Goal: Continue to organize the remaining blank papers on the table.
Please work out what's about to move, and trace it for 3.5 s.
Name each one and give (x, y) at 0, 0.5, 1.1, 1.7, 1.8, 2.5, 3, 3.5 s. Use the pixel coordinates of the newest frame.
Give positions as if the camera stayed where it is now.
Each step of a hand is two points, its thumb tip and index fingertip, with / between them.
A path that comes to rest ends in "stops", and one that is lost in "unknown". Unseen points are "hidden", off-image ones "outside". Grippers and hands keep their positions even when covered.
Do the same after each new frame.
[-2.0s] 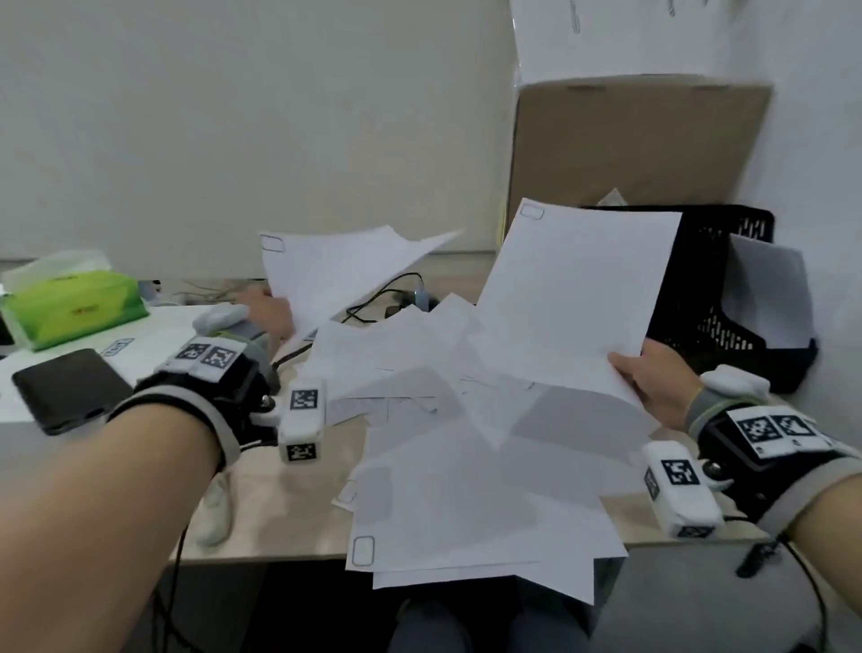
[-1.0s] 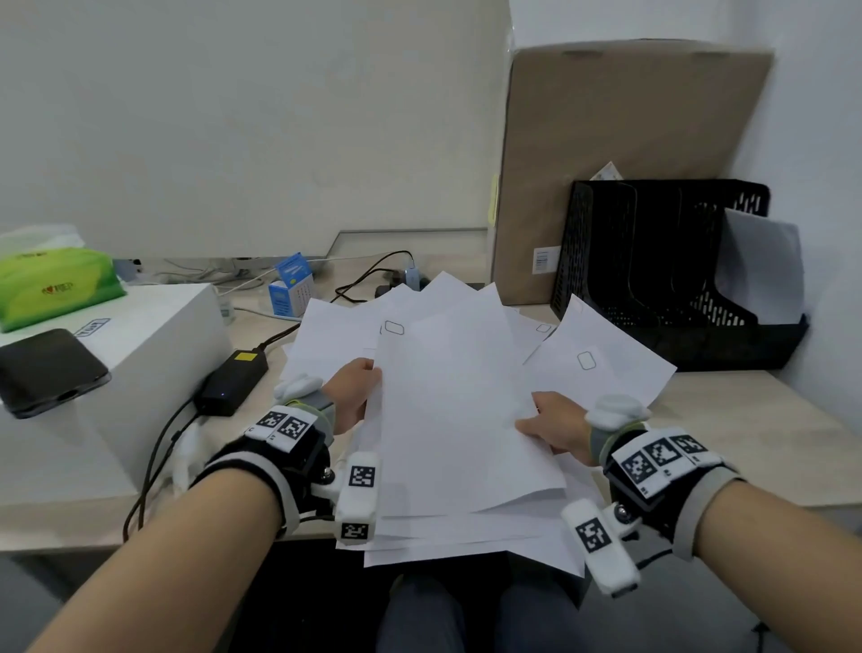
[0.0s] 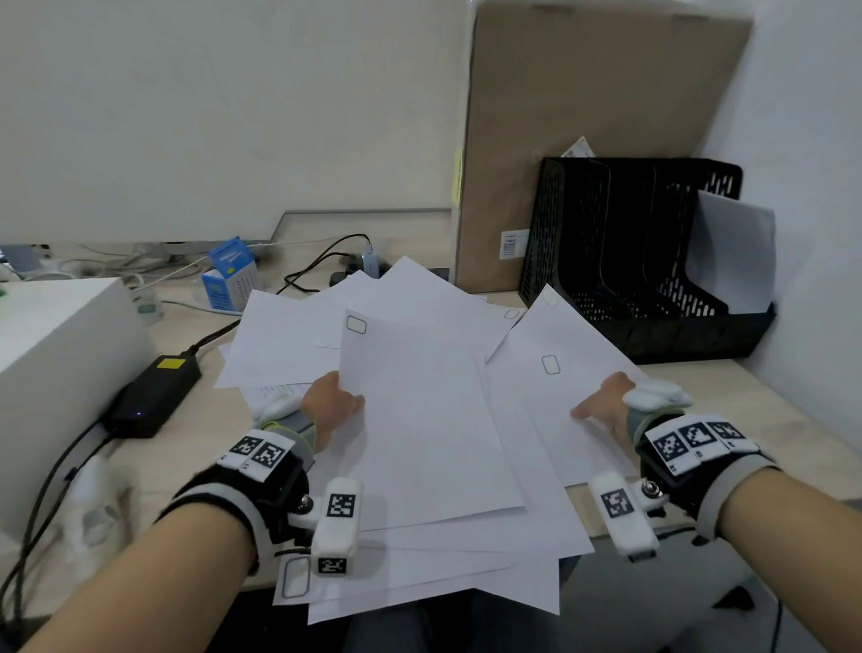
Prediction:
stack of blank white papers: (420, 424) (423, 427) (422, 426) (423, 425) (423, 424) (419, 408) (363, 388) (431, 448)
blank white sheet: (545, 411) (553, 416) (533, 415) (517, 408) (518, 399) (549, 193) (428, 388) hidden
left hand: (357, 399)/(353, 389) (361, 401)/(356, 390) (360, 404)/(360, 391) (364, 401)/(362, 389) (362, 402)/(362, 390) (357, 383)/(352, 378) (345, 394)/(359, 390) (371, 385)/(377, 394)
right hand: (573, 418)/(596, 408) (564, 396)/(596, 401) (546, 407)/(578, 398) (541, 396)/(565, 389) (548, 386)/(559, 369) (630, 63)/(607, 62) (468, 272)/(456, 268) (405, 332)/(396, 338)

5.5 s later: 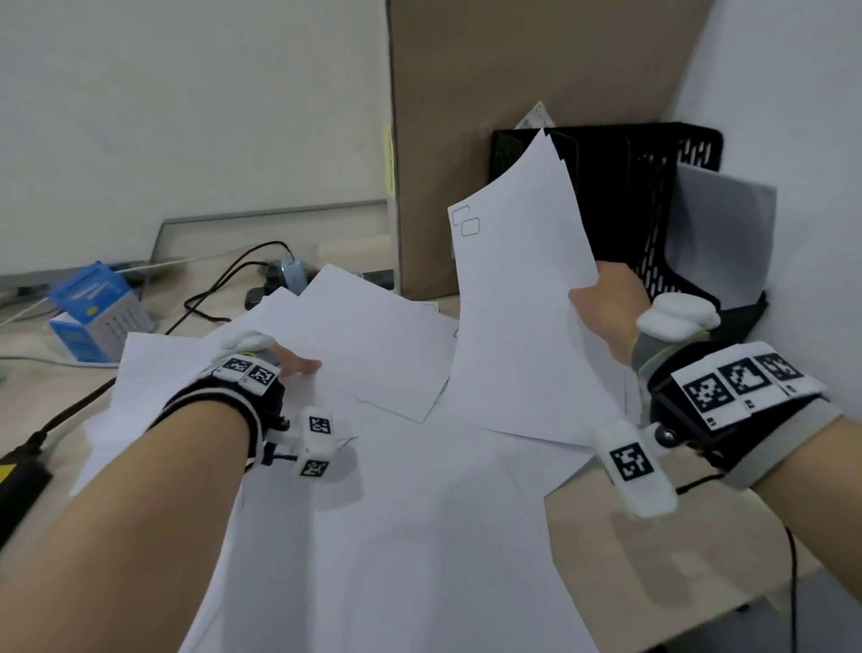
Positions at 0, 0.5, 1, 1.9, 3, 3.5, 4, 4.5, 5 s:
stack of blank white papers: (528, 310) (516, 320) (483, 337) (509, 335) (527, 286) (420, 372) (384, 393) (370, 339) (389, 330)
blank white sheet: (370, 337) (370, 337) (352, 331) (294, 354) (274, 382) (302, 415) hidden hidden hidden
left hand: (317, 355)/(269, 335) (305, 360)/(277, 353) (299, 336)/(293, 341) (219, 386)/(222, 384) (209, 451)/(209, 449) (351, 494)/(358, 479) (314, 458)/(321, 435) (314, 452)/(330, 447) (211, 351)/(246, 310)
right hand: (583, 290)/(574, 275) (570, 296)/(554, 285) (534, 318)/(517, 306) (562, 337)/(564, 323) (577, 294)/(586, 290) (473, 383)/(474, 372) (428, 396)/(426, 393) (440, 354)/(434, 330) (494, 326)/(483, 299)

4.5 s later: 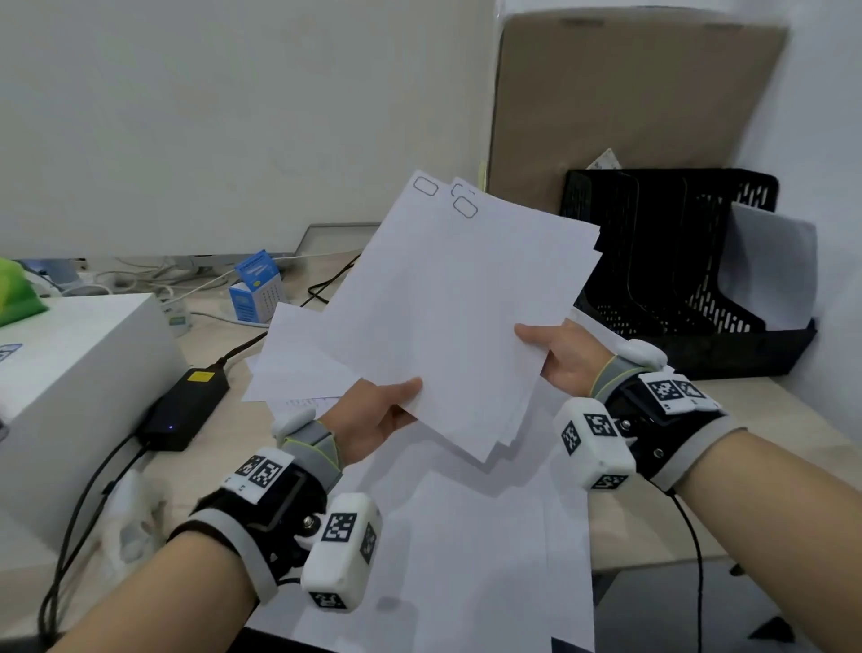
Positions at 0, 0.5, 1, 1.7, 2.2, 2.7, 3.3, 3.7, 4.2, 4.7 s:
stack of blank white papers: (465, 310) (484, 297) (466, 329) (584, 310) (611, 333) (596, 331) (541, 348) (516, 389) (472, 442) (460, 461)
blank white sheet: (438, 552) (438, 552) (438, 552) (438, 552) (438, 552) (438, 552) (401, 499) (390, 502) (346, 464) hidden
left hand: (421, 379)/(431, 377) (383, 291)/(395, 275) (424, 331)/(425, 317) (357, 399)/(365, 393) (392, 487)/(376, 416) (276, 420)/(283, 411) (240, 601)/outside (239, 593)/(226, 628) (271, 427)/(283, 416) (341, 381)/(352, 381)
right hand: (513, 328)/(509, 314) (557, 304)/(550, 286) (498, 337)/(491, 320) (626, 326)/(624, 329) (657, 361)/(659, 357) (641, 366)/(643, 365) (580, 382)/(583, 374) (564, 419)/(561, 403) (532, 455)/(518, 440) (512, 443)/(500, 431)

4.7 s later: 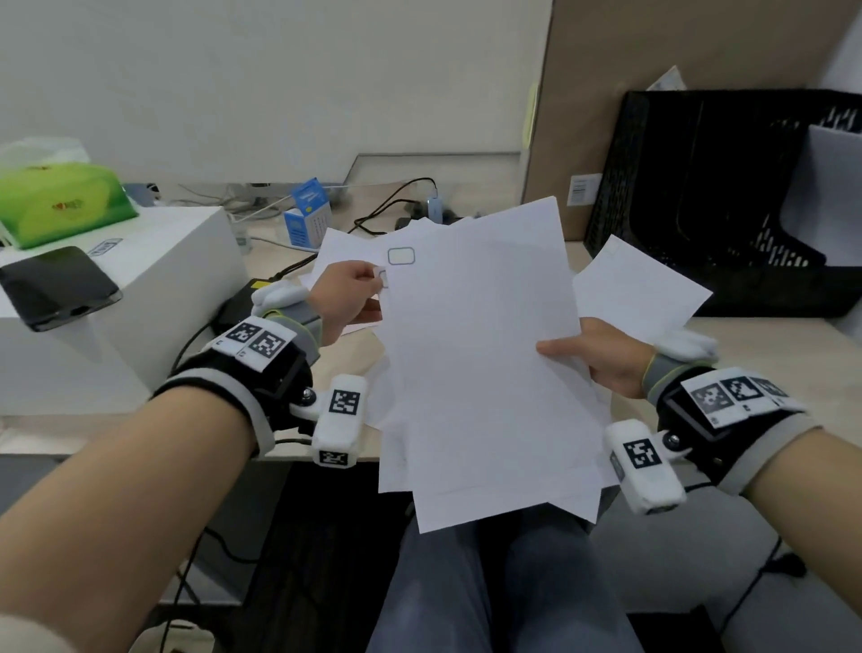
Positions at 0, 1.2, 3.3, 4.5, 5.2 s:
stack of blank white papers: (488, 361) (389, 282) (556, 194) (642, 186) (662, 178)
thin stack of blank white papers: hidden hidden (405, 301) (431, 323) (439, 361)
left hand: (382, 283)/(392, 282) (333, 298)/(332, 292) (325, 275)/(311, 275) (321, 318)/(336, 321) (343, 317)/(341, 316)
right hand: (538, 348)/(527, 339) (557, 271)/(551, 272) (581, 212)/(582, 206) (676, 210)/(682, 207) (697, 198)/(700, 197)

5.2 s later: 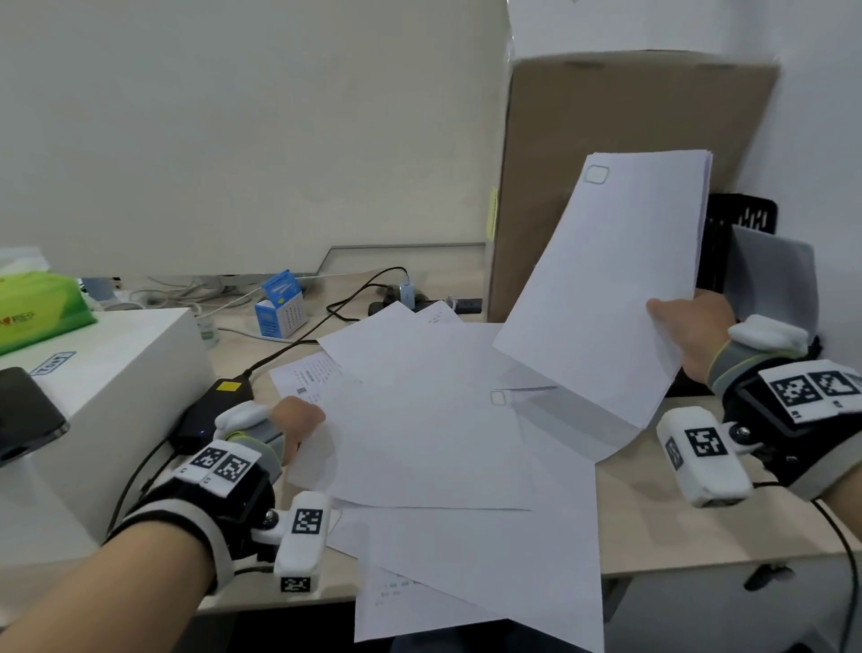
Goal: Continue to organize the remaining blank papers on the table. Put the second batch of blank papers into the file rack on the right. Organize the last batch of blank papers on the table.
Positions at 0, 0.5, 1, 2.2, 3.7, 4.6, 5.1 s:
stack of blank white papers: (620, 283) (702, 276) (807, 220) (733, 278) (721, 289) stops
thin stack of blank white papers: (418, 447) (430, 453) (430, 453) (430, 453) (433, 461) (473, 425) (440, 420)
blank white sheet: (611, 392) (611, 392) (611, 392) (611, 392) (611, 392) (603, 362) (637, 289)
left hand: (317, 420)/(314, 417) (532, 283)/(514, 280) (798, 159)/(746, 145) (705, 222)/(668, 224) (347, 421)/(338, 407) (394, 404)/(385, 409) (385, 417)/(389, 417)
right hand: (653, 300)/(655, 297) (754, 289)/(750, 281) outside/(848, 242) (762, 291)/(770, 310) (501, 448)/(513, 432) (650, 369)/(646, 369) (757, 307)/(746, 298)

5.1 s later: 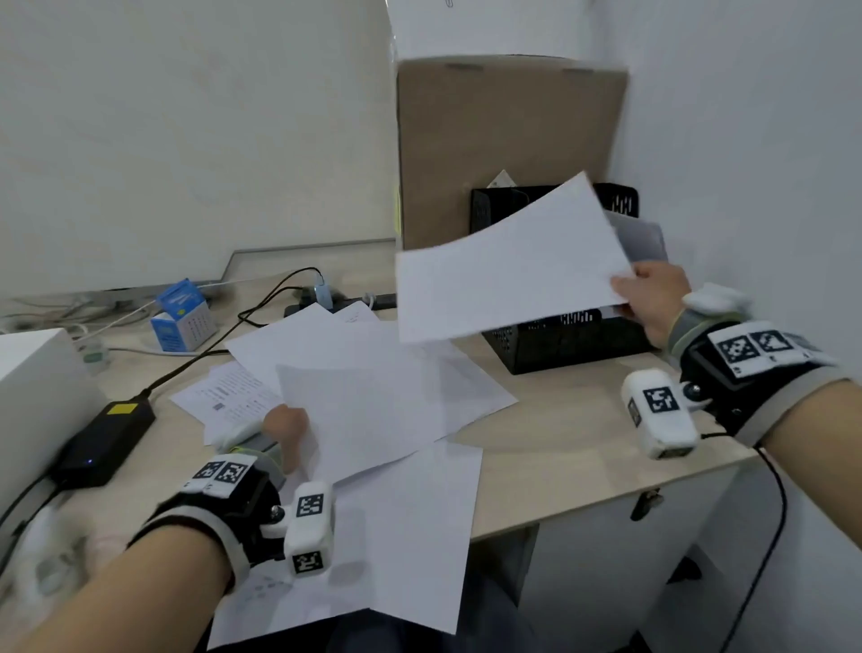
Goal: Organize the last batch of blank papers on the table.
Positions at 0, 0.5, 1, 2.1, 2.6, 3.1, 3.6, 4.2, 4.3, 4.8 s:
thin stack of blank white papers: (370, 415) (400, 423) (374, 314) (441, 366) (450, 309) (384, 392) (421, 364) (396, 320) (387, 338) (431, 318)
blank white sheet: (519, 269) (433, 388) hidden hidden hidden hidden hidden hidden hidden hidden
blank white sheet: hidden hidden hidden (354, 349) (313, 336) hidden hidden hidden hidden hidden
left hand: (302, 416)/(304, 416) (335, 438)/(338, 427) (350, 361)/(347, 353) (333, 352)/(304, 356) (284, 350)/(283, 348) (358, 427)/(375, 409) (315, 407)/(324, 403) (354, 326)/(354, 305) (369, 363)/(360, 342) (341, 381)/(344, 369)
right hand: (615, 278)/(608, 271) (503, 363)/(499, 360) (423, 334)/(426, 335) (497, 366)/(494, 368) (487, 346)/(487, 345) (441, 415)/(441, 414) (481, 405)/(470, 390) (445, 344)/(434, 332) (433, 369)/(427, 361) (467, 344)/(467, 341)

